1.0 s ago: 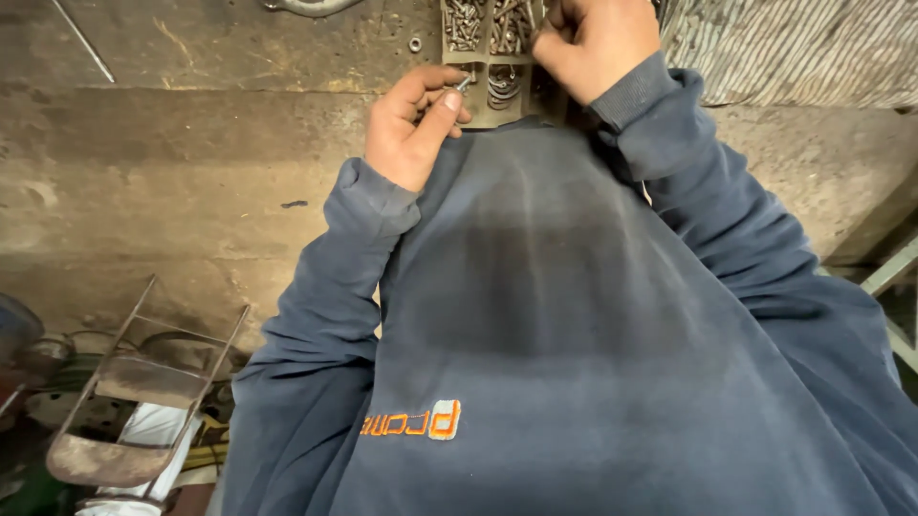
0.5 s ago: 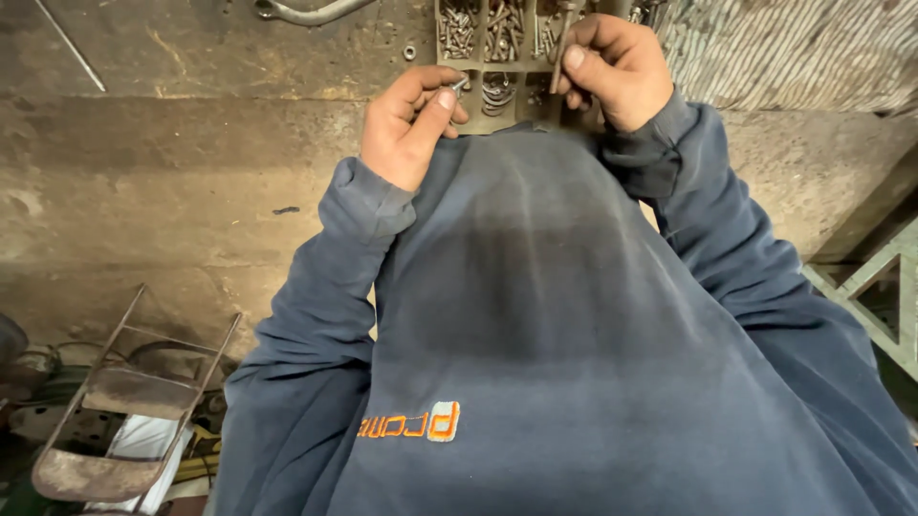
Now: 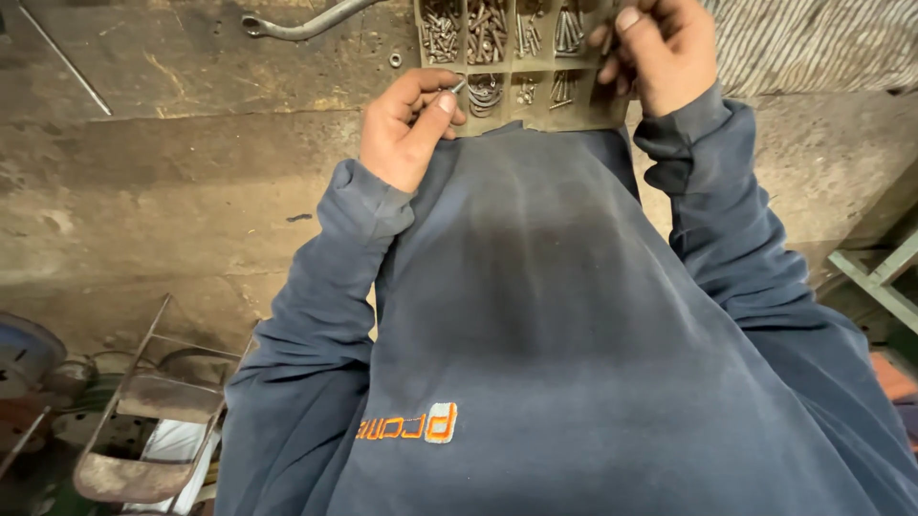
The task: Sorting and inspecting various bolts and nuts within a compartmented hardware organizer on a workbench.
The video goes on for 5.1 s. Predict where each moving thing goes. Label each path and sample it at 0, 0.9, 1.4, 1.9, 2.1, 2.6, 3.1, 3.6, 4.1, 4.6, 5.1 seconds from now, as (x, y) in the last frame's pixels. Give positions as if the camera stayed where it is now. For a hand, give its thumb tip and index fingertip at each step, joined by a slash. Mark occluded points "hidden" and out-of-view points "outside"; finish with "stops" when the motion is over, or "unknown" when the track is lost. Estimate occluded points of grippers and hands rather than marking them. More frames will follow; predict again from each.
small silver bolt: (456, 87) (461, 89) (450, 90) (457, 92) (467, 91) (465, 93) (496, 100) (500, 107) (486, 83) hidden hidden
long rusty bolt: (612, 29) (639, 36) hidden hidden hidden hidden hidden hidden hidden hidden hidden
left hand: (447, 99)/(455, 82) (450, 100)/(460, 84) (441, 102)/(451, 85) (450, 105)/(455, 84) (458, 106)/(463, 85) (458, 109)/(463, 89) (487, 120)/(489, 93) (495, 123)/(490, 100) (486, 97)/(478, 80) (373, 71)/(360, 53) (420, 71)/(410, 39)
right hand: (628, 14)/(624, 17) (653, 26)/(634, 18) outside outside (541, 52)/(535, 28) (519, 52)/(530, 35) (529, 72)/(541, 61) (534, 70)/(545, 62) (551, 32)/(556, 24) (542, 38)/(541, 21) (547, 56)/(540, 40)

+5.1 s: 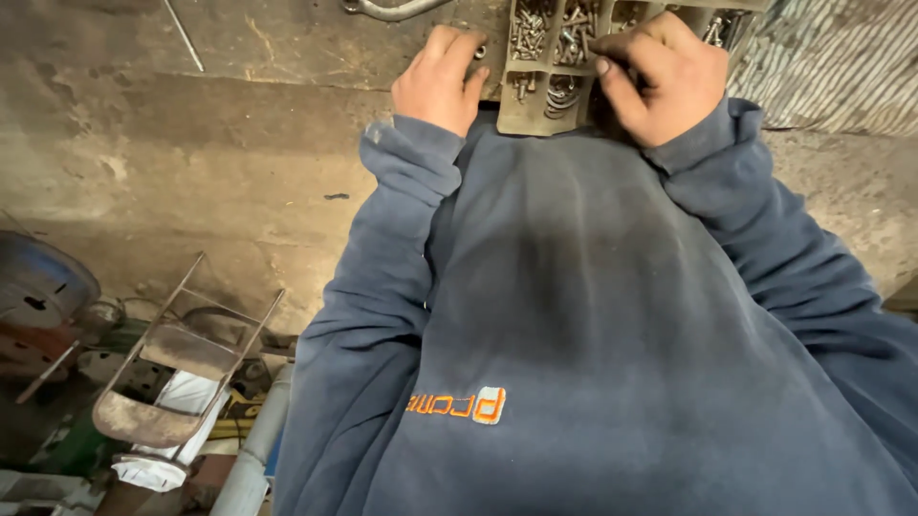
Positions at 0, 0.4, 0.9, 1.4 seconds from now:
steel hex nut: (479, 52) (493, 41) (476, 45) (348, 2)
left hand: (483, 68)/(479, 35) (483, 57)/(480, 28) (463, 50)/(469, 39) (354, 14)/outside
right hand: (615, 67)/(610, 51) (617, 80)/(618, 68) (615, 87)/(613, 77) (604, 90)/(610, 78)

